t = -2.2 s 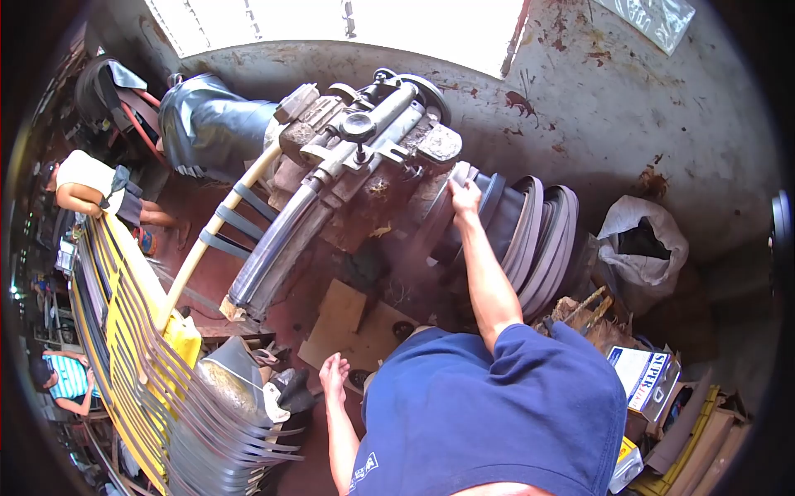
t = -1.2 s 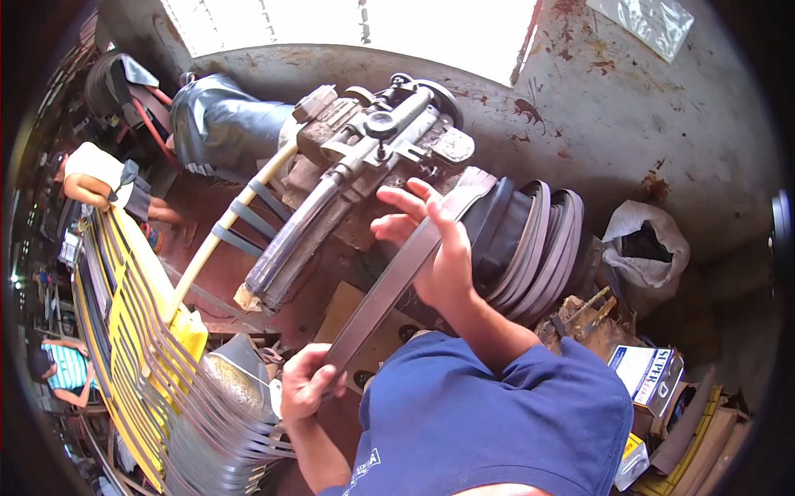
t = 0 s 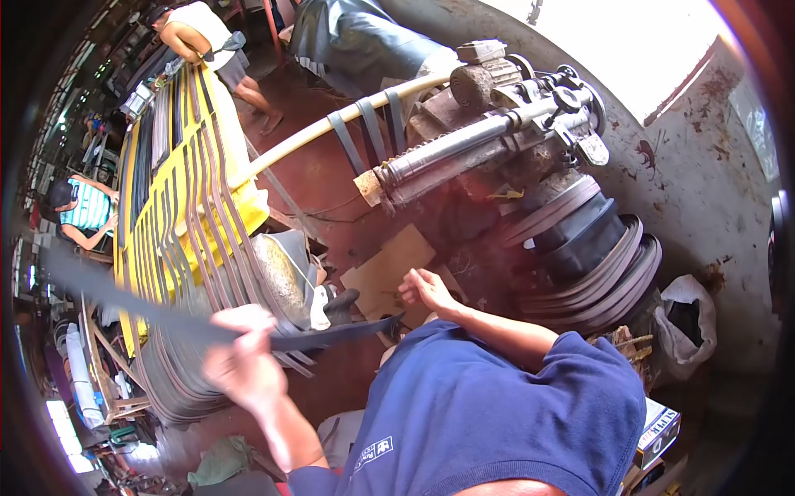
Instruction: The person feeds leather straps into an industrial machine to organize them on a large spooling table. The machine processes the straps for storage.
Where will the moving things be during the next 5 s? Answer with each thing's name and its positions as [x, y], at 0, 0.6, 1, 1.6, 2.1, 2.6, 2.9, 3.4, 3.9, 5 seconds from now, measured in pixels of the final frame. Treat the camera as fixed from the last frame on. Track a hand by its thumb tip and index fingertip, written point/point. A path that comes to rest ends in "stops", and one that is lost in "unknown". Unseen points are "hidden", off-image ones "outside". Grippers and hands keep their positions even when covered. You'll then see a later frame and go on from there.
brown leather strap: [298, 340] [418, 286] [446, 268] [433, 235] [416, 196] [428, 227] [428, 229] [424, 224] [419, 212] [411, 197]
left hand: [251, 322]/[256, 326] [405, 248]/[403, 264] [430, 239]/[428, 252] [395, 233]/[403, 233] [361, 136]/[368, 124] [364, 177]/[383, 177] [371, 196]/[398, 198] [385, 216]/[405, 218] [391, 239]/[414, 238] [392, 257]/[415, 254]
right hand: [412, 271]/[403, 281] [432, 312]/[423, 309] [462, 299]/[457, 300] [444, 251]/[440, 251] [424, 207]/[421, 213] [433, 272]/[431, 269] [437, 283]/[433, 281] [444, 294]/[439, 293] [451, 287]/[445, 291] [428, 226]/[422, 229]

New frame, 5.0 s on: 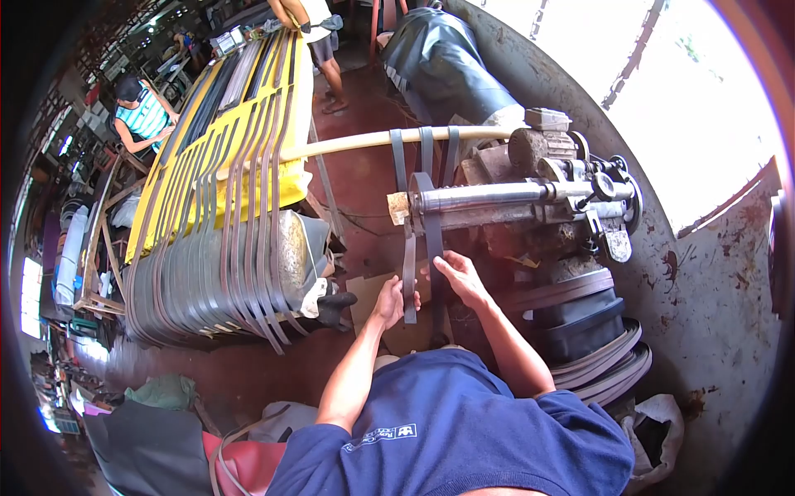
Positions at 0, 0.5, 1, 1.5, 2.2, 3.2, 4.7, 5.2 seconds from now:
brown leather strap: [432, 229] [433, 230] [433, 225] [431, 223] [417, 244] [357, 310] [189, 338] [79, 224]
left hand: [396, 276]/[417, 282] [393, 281]/[414, 288] [396, 283]/[419, 290] [393, 287]/[414, 294] [387, 291]/[409, 297] [225, 446]/[295, 369] [127, 466]/[133, 417] [102, 445]/[99, 391]
right hand: [436, 260]/[430, 261] [436, 303]/[431, 305] [435, 272]/[429, 279] [438, 272]/[432, 276] [434, 246]/[429, 256] [382, 358]/[354, 346] [299, 179]/[284, 193] [146, 49]/[148, 60]

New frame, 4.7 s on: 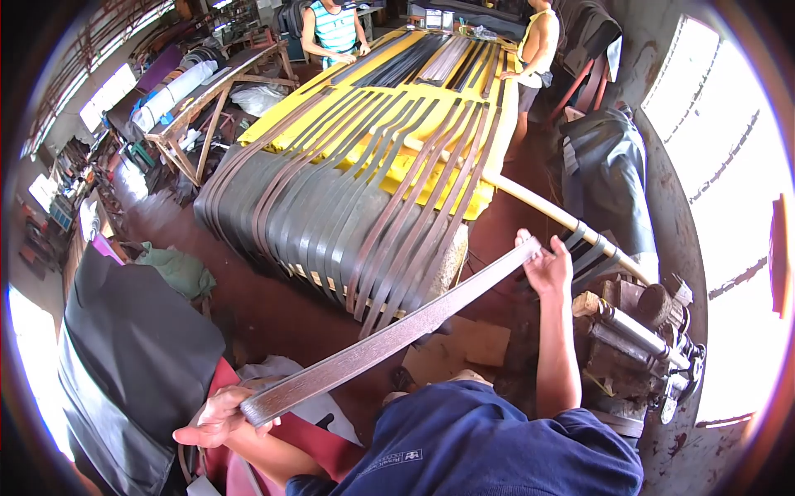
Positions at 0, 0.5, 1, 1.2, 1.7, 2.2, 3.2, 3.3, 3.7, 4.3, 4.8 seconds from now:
brown leather strap: [410, 329] [422, 124] [415, 79] [408, 98] [392, 156] [393, 184] [378, 206] [381, 202] [384, 209] [386, 199] [387, 198]
left hand: [172, 437]/[249, 391] [132, 383]/[186, 310] [236, 168]/[301, 142] [287, 143]/[330, 160] [288, 236]/[296, 254] [312, 292]/[307, 285] [322, 325]/[313, 315] [326, 324]/[317, 315] [336, 310]/[327, 301] [350, 289]/[337, 282] [348, 290]/[337, 282]
right hand: [555, 236]/[529, 234] [556, 9]/[536, 14] outside [465, 9]/[460, 13] [416, 120]/[413, 125] [407, 135]/[410, 144] [447, 262]/[443, 259] [451, 272]/[447, 270] [474, 308]/[472, 309] [478, 351]/[478, 354] [475, 366]/[473, 376]

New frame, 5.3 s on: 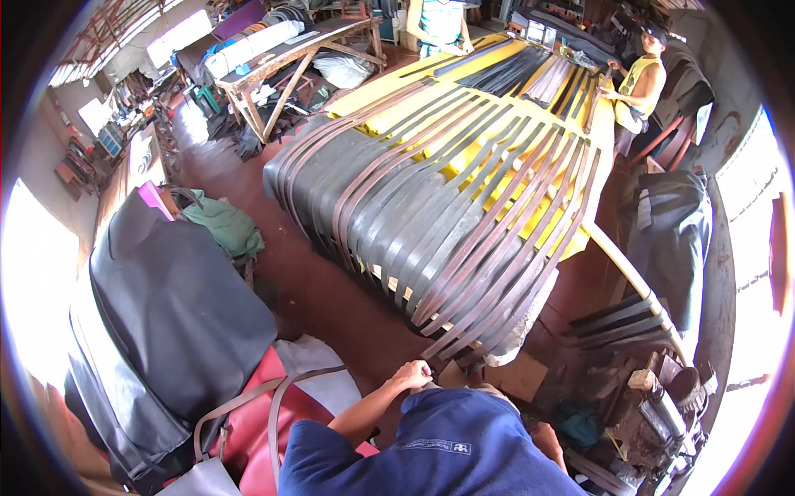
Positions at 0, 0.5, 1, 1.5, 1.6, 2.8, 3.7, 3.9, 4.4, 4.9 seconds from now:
left hand: [431, 378]/[426, 374] [449, 397]/[461, 394] [453, 402]/[461, 393] [450, 396]/[455, 392] [452, 395]/[459, 392] [541, 422]/[544, 409] [406, 405]/[404, 406] [407, 394]/[407, 398] [373, 367]/[375, 362] [376, 378]/[377, 375]
right hand: [528, 434]/[530, 432] [513, 461]/[513, 457] [513, 452]/[512, 448] [512, 461]/[510, 454] [514, 461]/[513, 454] [601, 441]/[599, 439] [496, 396]/[495, 388] [460, 376]/[460, 368] [397, 369]/[396, 362] [404, 360]/[405, 356]

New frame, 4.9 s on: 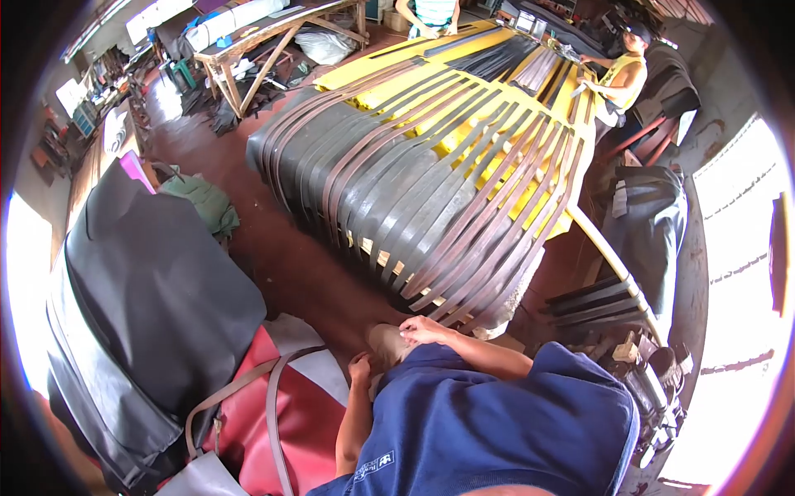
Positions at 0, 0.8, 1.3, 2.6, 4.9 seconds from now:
dark green leather strap: [420, 156] [420, 156] [420, 145] [413, 152] [297, 58]
left hand: [369, 355]/[369, 351] [327, 276]/[323, 271] [360, 226]/[352, 214] [352, 191]/[354, 187] [162, 128]/[169, 121]
right hand: [402, 334]/[401, 330] [356, 261]/[354, 259] [365, 221]/[363, 222] [403, 156]/[397, 157] outside

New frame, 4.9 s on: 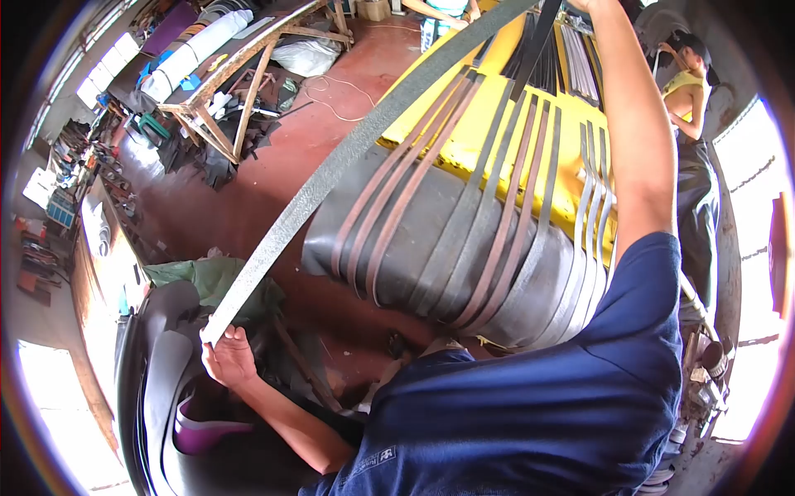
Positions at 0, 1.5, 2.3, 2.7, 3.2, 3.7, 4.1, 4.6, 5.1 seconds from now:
dark green leather strap: [373, 124] [410, 73] [454, 112] [444, 172] [443, 188] [441, 197] [436, 208] stops
left hand: [200, 347]/[204, 330] [205, 330]/[206, 331] [334, 343]/[325, 330] [338, 375]/[336, 370] [344, 380]/[344, 379] [351, 362]/[352, 368] [364, 351]/[360, 351] [409, 308]/[399, 300] [418, 313]/[409, 310]
right hand: outside outside [497, 23]/[503, 19] [474, 125]/[487, 119] [465, 148]/[477, 136] [462, 158]/[471, 149] [482, 198]/[488, 186] [452, 272]/[455, 263] [430, 299]/[437, 296]

